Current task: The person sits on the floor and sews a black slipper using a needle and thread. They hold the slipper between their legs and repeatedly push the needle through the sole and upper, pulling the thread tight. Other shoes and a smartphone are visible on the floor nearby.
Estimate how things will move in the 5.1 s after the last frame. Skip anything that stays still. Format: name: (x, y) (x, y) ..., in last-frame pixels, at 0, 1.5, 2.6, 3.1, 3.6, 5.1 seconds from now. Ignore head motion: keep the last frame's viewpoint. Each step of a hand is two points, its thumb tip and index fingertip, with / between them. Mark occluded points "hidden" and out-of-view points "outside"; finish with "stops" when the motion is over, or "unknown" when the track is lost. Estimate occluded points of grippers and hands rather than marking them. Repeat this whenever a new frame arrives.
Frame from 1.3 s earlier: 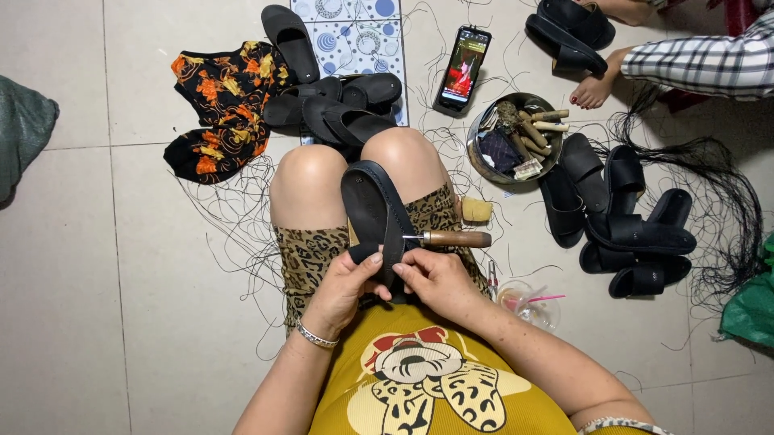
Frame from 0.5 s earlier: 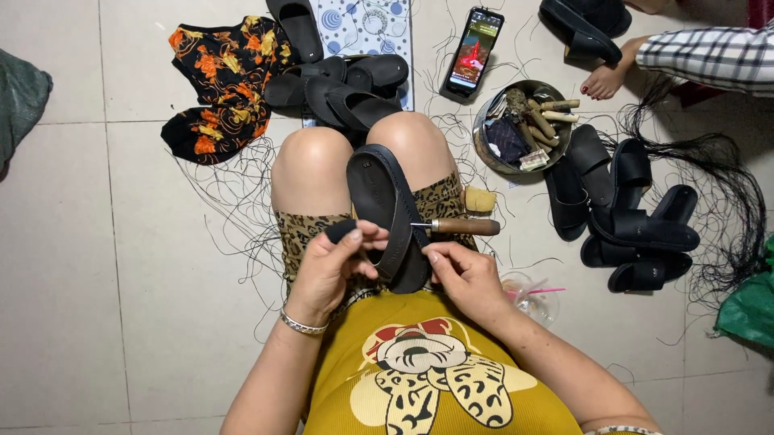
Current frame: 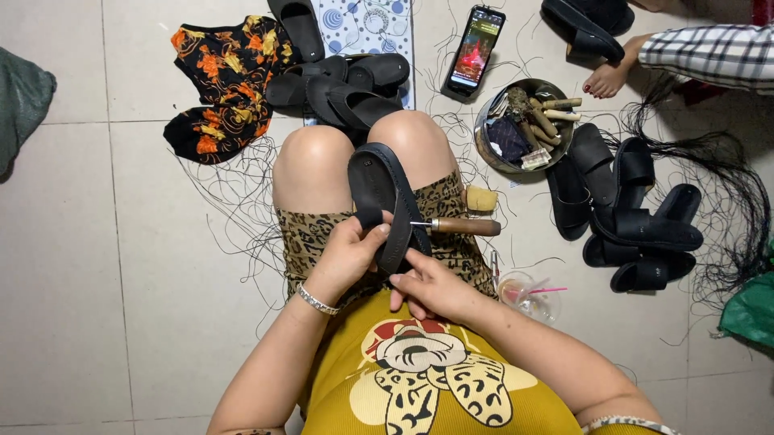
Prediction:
black cross-strap slipper: (388, 214) (372, 209) (367, 212) (382, 208) (383, 222) (370, 223)
wooden-handled sewing awl: (460, 226) (416, 227) (517, 245) (492, 225) (452, 239) (523, 202)
left hand: (383, 229)/(390, 220) (357, 263)/(362, 265) (353, 218)/(354, 198) (416, 237)/(396, 229) (389, 226)/(384, 207) (200, 210)/(209, 219)
right hand: (398, 278)/(394, 250) (409, 229)/(409, 227) (494, 250)/(472, 222) (470, 219)/(466, 225) (449, 240)/(434, 223) (494, 176)/(495, 165)

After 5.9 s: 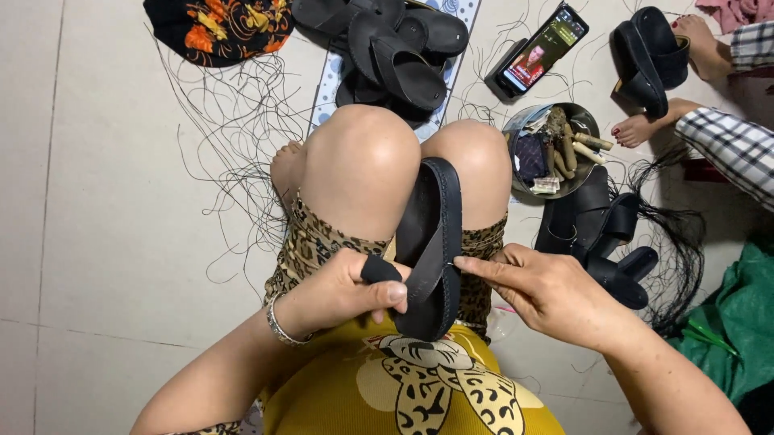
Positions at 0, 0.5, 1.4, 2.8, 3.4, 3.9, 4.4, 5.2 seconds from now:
black cross-strap slipper: (429, 248) (432, 231) (445, 255) (451, 234) (433, 244) stops
wooden-handled sewing awl: (466, 267) (479, 258) (486, 280) hidden hidden hidden hidden (461, 261)
black sewing thread: hidden hidden hidden hidden (397, 290) (374, 192) (370, 211) (322, 207)
left hand: (402, 298)/(394, 316) (425, 402)/(448, 350) (423, 284)/(421, 282) (455, 364)/(438, 338) (382, 322)/(368, 325) (256, 86)/(285, 74) (305, 201)/(313, 197) (419, 261)/(411, 262)
right hand: (508, 290)/(461, 263) (496, 272)/(482, 259) (495, 291)/(484, 256) (505, 256)/(500, 249) (681, 250)/(695, 237) (523, 280)/(514, 301) (536, 261)/(520, 233) (461, 268)/(454, 243)

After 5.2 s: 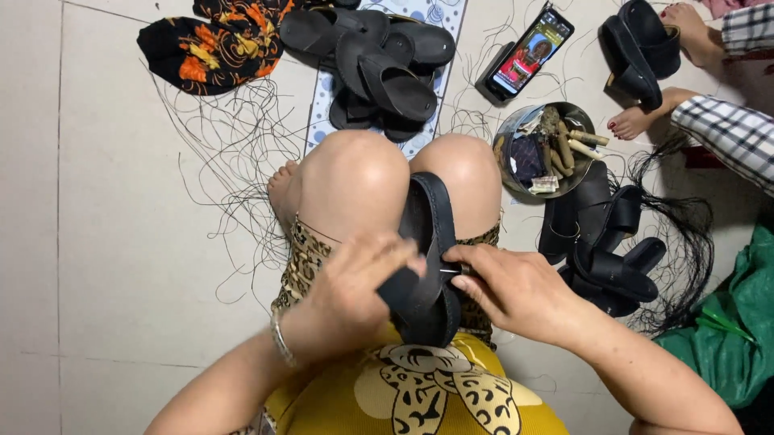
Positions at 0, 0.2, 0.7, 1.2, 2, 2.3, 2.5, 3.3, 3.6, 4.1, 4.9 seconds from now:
black cross-strap slipper: (428, 256) (431, 254) (432, 260) (434, 257) (434, 257) (434, 257) (434, 257) (429, 249) (432, 249) (432, 240) (433, 255)
wooden-handled sewing awl: (460, 273) (468, 271) hidden hidden (545, 238) (495, 292) (513, 295) (472, 267) (471, 264) (469, 265) (464, 267)
black sewing thread: (317, 230) (329, 235) (358, 246) (381, 256) (390, 287) (394, 298) (396, 259) hidden hidden hidden hidden
left hand: (417, 278)/(409, 280) (413, 294)/(396, 295) (424, 261)/(409, 262) (375, 247)/(370, 216) (404, 254)/(395, 267) (377, 297)/(404, 276) (318, 235)/(347, 285) (414, 301)/(393, 309) (417, 312)/(408, 326) (434, 383)/(443, 346) (396, 320)/(398, 320)
right hand: (460, 279)/(452, 254) (465, 281)/(454, 255) (540, 289)/(525, 257) (500, 269)/(488, 264) (538, 232)/(543, 216) (483, 294)/(468, 288) (506, 292)/(484, 313) (498, 283)/(466, 258) (506, 279)/(466, 258) (513, 276)/(474, 247) (467, 279)/(462, 249)

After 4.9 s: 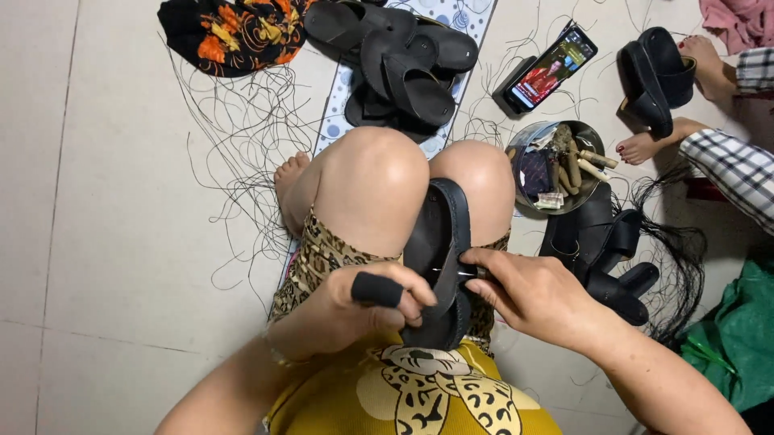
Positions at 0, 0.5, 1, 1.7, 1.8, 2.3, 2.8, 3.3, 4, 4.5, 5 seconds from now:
black cross-strap slipper: (438, 261) (438, 267) (435, 259) (435, 259) (435, 259) (435, 259) (435, 259) (435, 259) (435, 259) (437, 261) (468, 258)
wooden-handled sewing awl: (472, 274) (546, 290) (537, 323) (525, 301) (524, 298) (517, 285) (519, 295) (521, 305) (571, 261) (481, 308) (477, 302)
black sewing thread: hidden hidden hidden hidden (390, 281) (400, 264) (390, 291) (420, 215) (306, 205) (269, 209) (274, 233)
left hand: (405, 321)/(406, 321) (418, 278)/(418, 269) (371, 247)/(372, 232) (404, 285)/(379, 302) (380, 289)/(344, 313) (383, 283)/(385, 269) (380, 304)/(357, 323) (341, 197)/(341, 225) (169, 124)/(176, 132) (238, 193)/(238, 183) (262, 223)/(255, 207)
right hand: (474, 286)/(470, 256) (554, 303)/(528, 266) (511, 331)/(511, 339) (566, 228)/(565, 221) (677, 208)/(682, 213) (496, 281)/(498, 272) (663, 224)/(663, 229) (489, 295)/(488, 262) (556, 230)/(552, 218) (448, 313)/(467, 252) (471, 289)/(474, 283)

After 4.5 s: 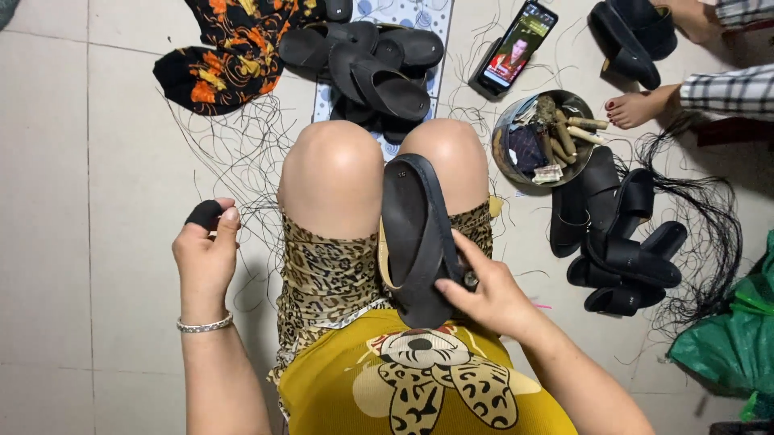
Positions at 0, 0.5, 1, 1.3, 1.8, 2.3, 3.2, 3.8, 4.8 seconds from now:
black cross-strap slipper: (417, 240) (447, 233) (412, 232) (416, 236) (417, 235) (417, 233) (415, 230) (411, 231) (405, 229)
wooden-handled sewing awl: (470, 279) (465, 274) (460, 270) (460, 264) (460, 255) (451, 249) (502, 259) hidden hidden
black sewing thread: (260, 224) (264, 242) hidden hidden hidden hidden (396, 275) hidden hidden
left hand: (229, 213)/(229, 205) (250, 233)/(243, 221) (355, 254)/(345, 231) (430, 279)/(413, 257) (432, 273)/(410, 290) (394, 287)/(394, 285) (386, 227)/(380, 212) (403, 262)/(398, 251) (367, 275)/(354, 272)
right hand: (439, 290)/(447, 228) (460, 264)/(462, 258) (441, 281)/(454, 234) (481, 265)/(471, 231) (475, 264)/(450, 251) (450, 259)/(446, 233) (471, 261)/(487, 256) (479, 231)/(484, 234) (452, 239)/(452, 236)

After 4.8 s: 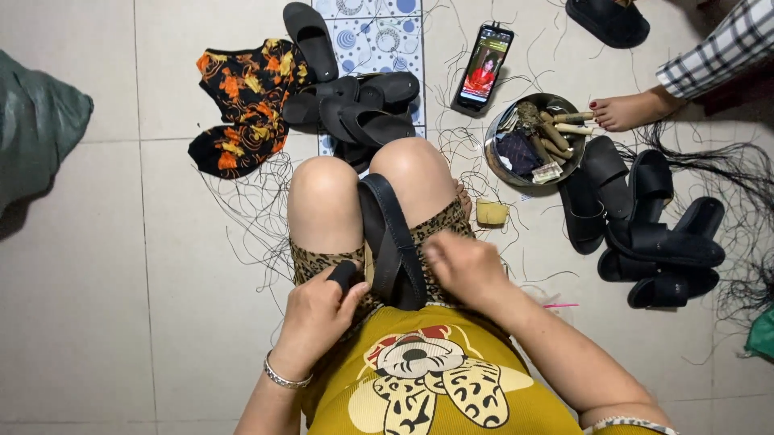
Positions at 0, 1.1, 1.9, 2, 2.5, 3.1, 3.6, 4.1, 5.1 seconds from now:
black cross-strap slipper: (392, 242) (392, 242) (396, 241) (396, 241) (405, 240) (402, 230) (393, 244) (398, 238) (383, 226)
black sewing thread: hidden (325, 237) hidden hidden hidden hidden hidden hidden (359, 241)
left hand: (360, 285)/(349, 285) (220, 197)/(251, 210) (399, 277)/(382, 288) (397, 278)/(388, 288) (420, 281)/(415, 302) (425, 282)/(411, 299) (370, 283)/(343, 305) (396, 260)/(396, 263) (365, 242)/(345, 205)
right hand: (441, 245)/(440, 243) (463, 215)/(462, 257) (440, 256)/(417, 242) (438, 256)/(415, 243) (444, 249)/(416, 244) (421, 245)/(422, 241) (422, 251)/(412, 243) (425, 253)/(410, 229) (444, 273)/(458, 280)

